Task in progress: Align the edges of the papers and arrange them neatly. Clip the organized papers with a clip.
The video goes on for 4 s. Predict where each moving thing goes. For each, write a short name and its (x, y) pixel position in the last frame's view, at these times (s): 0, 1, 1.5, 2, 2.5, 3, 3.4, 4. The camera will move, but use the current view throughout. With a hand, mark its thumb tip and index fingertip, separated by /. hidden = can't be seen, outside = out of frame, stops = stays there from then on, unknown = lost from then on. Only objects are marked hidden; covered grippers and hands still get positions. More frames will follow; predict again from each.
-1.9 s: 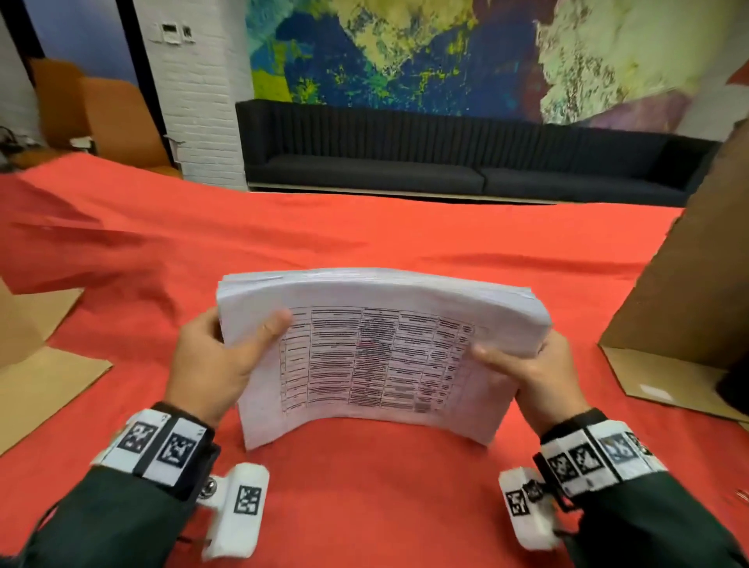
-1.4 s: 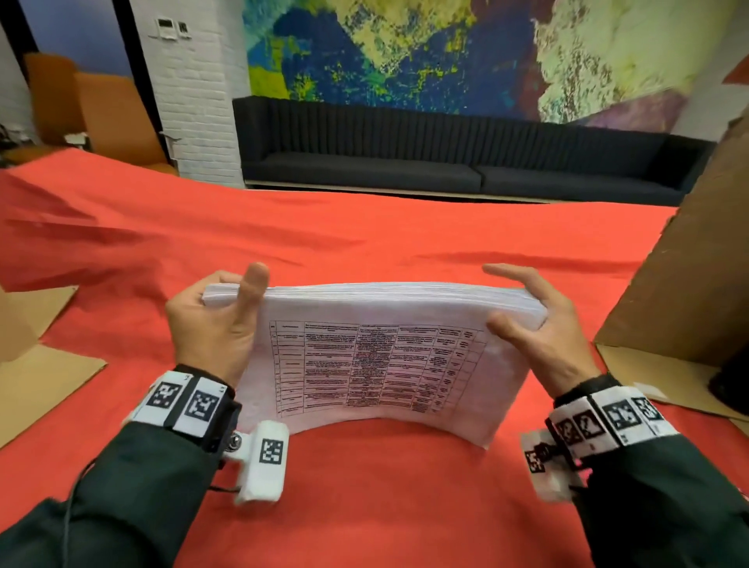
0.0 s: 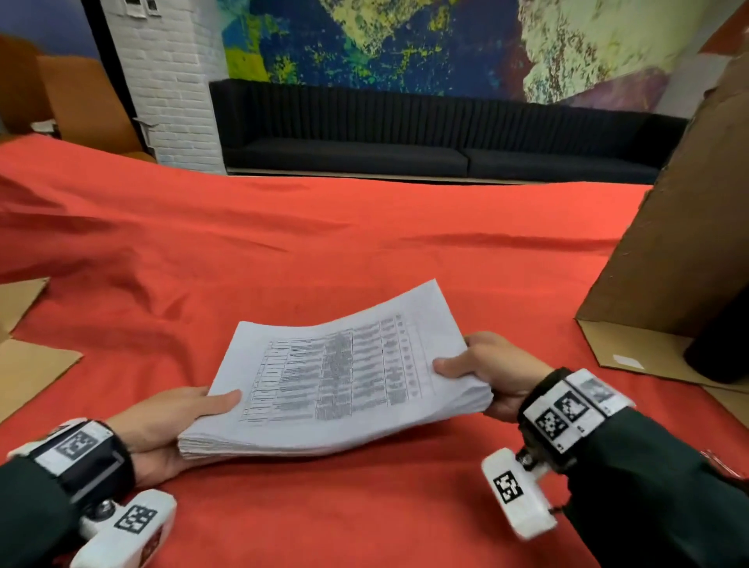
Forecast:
stack of printed papers: (337, 377) (350, 380) stops
black binder clip: hidden (727, 474) (727, 474) (727, 461) (560, 401) (508, 404) (506, 397) (476, 380)
left hand: (257, 406)/(268, 407) (277, 379)/(274, 402) (260, 409)/(262, 429) (288, 367)/(247, 388) (510, 378)/(502, 389) (461, 371)/(460, 363) (456, 373)/(448, 350) (445, 352)/(454, 345)
right hand: (438, 377)/(419, 370) (437, 376)/(440, 410) (462, 409)/(476, 437) (703, 468)/(726, 458) (511, 406)/(503, 391) (471, 388)/(474, 385) (471, 393)/(472, 386) (465, 385)/(465, 359)

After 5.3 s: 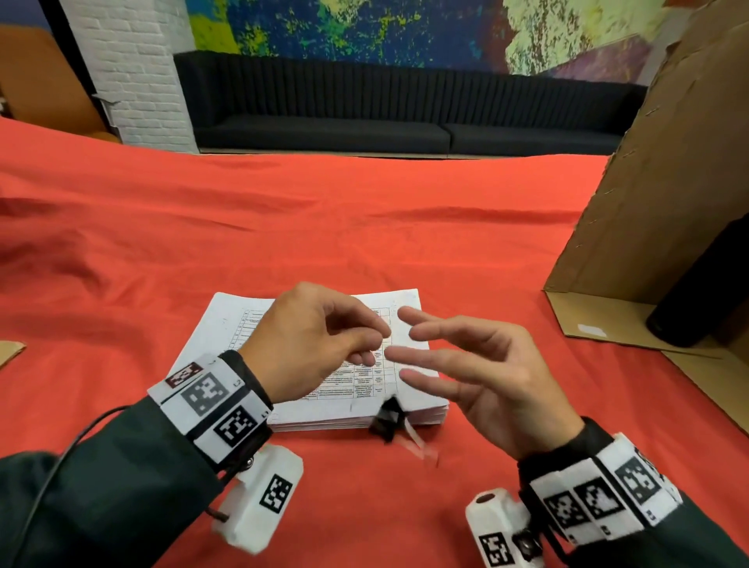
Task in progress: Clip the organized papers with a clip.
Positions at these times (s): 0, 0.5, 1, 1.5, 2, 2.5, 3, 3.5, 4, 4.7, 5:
stack of printed papers: (311, 354) (311, 354) (311, 354) (311, 354) (311, 354) (311, 354) (311, 354) (311, 354) (311, 354) (311, 354) (318, 368)
black binder clip: (390, 420) (390, 420) (390, 420) (390, 420) (394, 440) (398, 460) (396, 336) (423, 313) (465, 329) hidden hidden
left hand: (374, 336)/(383, 336) outside/(412, 531) outside (356, 524)/(342, 491) (354, 522)/(352, 495) outside (395, 349)/(378, 356) (404, 318)/(416, 332) (432, 427)/(446, 361) (384, 375)/(379, 296) (371, 375)/(370, 300)
right hand: (424, 392)/(412, 351) (411, 433)/(405, 422) (407, 443)/(398, 434) outside/(336, 527) outside (409, 434)/(408, 434) (421, 326)/(417, 322) (432, 311)/(409, 301) (468, 335)/(474, 335) (440, 344)/(454, 344) (413, 365)/(433, 350)

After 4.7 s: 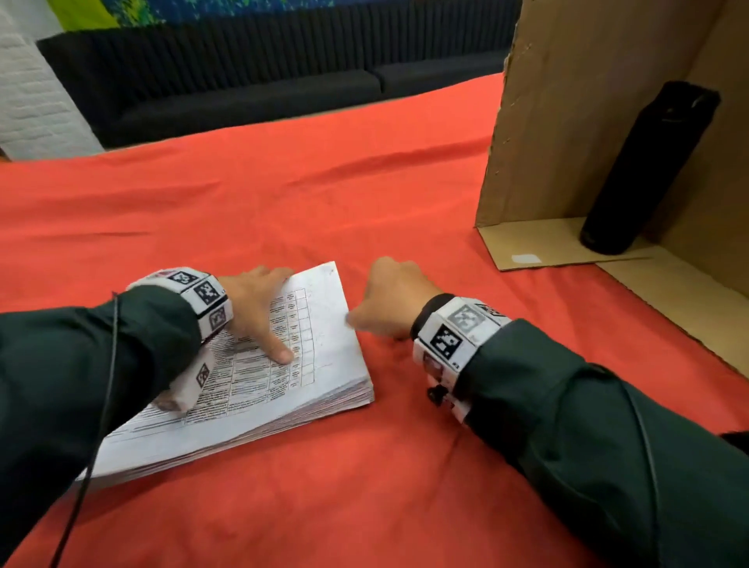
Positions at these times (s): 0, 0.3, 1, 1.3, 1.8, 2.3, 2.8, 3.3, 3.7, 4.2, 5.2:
stack of printed papers: (222, 375) (230, 375) (235, 372) (233, 372) (230, 376) (217, 382) (215, 382) (197, 390) (191, 392) (197, 389) (195, 395)
black binder clip: hidden hidden hidden hidden hidden hidden hidden (406, 312) hidden hidden (355, 305)
left hand: (298, 367)/(295, 276) (296, 366)/(288, 282) (300, 368)/(281, 292) (304, 345)/(296, 282) (316, 275)/(304, 292) (330, 272)/(339, 267) (328, 276)/(345, 270) (350, 310)/(372, 308) (313, 329)/(329, 324) (309, 324)/(326, 321) (324, 328)/(343, 322)
right hand: (356, 317)/(371, 312) (337, 345)/(354, 323) (322, 330)/(344, 298) (318, 326)/(329, 313) (320, 314)/(324, 322) (327, 325)/(326, 327) (322, 314)/(323, 335) (332, 322)/(336, 327) (333, 336)/(335, 344) (367, 314)/(386, 317) (355, 307)/(365, 304)

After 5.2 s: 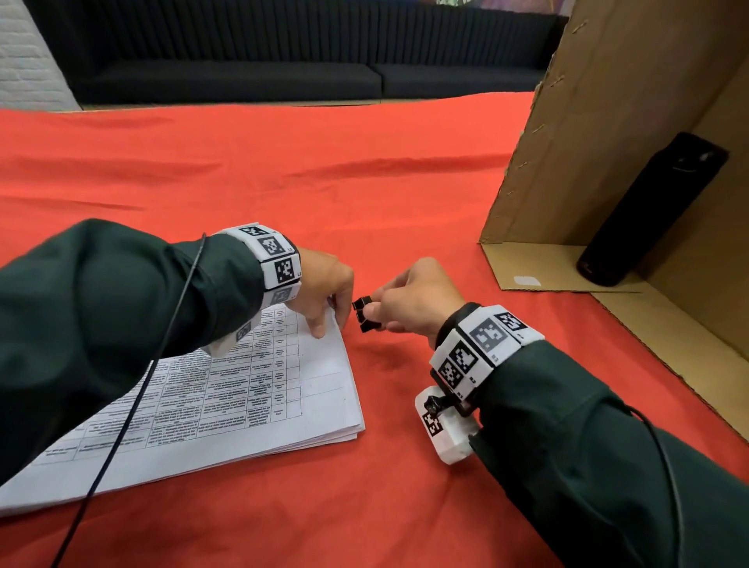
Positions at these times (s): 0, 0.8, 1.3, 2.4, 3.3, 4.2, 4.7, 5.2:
stack of printed papers: (185, 392) (192, 394) (186, 394) (190, 389) (188, 390) (153, 359) (188, 336) (244, 370)
black binder clip: (366, 314) (341, 336) (338, 335) (333, 333) (338, 336) (270, 250) (134, 181) (219, 273)
left hand: (326, 332)/(345, 327) (320, 334)/(334, 316) (324, 326)/(362, 274) (325, 300)/(320, 301) (290, 255)/(272, 253) (83, 332)/(118, 179) (119, 277)/(146, 288) (155, 456)/(184, 449)
right hand: (364, 315)/(374, 313) (348, 330)/(359, 327) (351, 333)/(347, 330) (355, 340)/(346, 328) (345, 334)/(344, 333) (300, 290)/(259, 231) (240, 342)/(240, 326) (300, 414)/(295, 401)

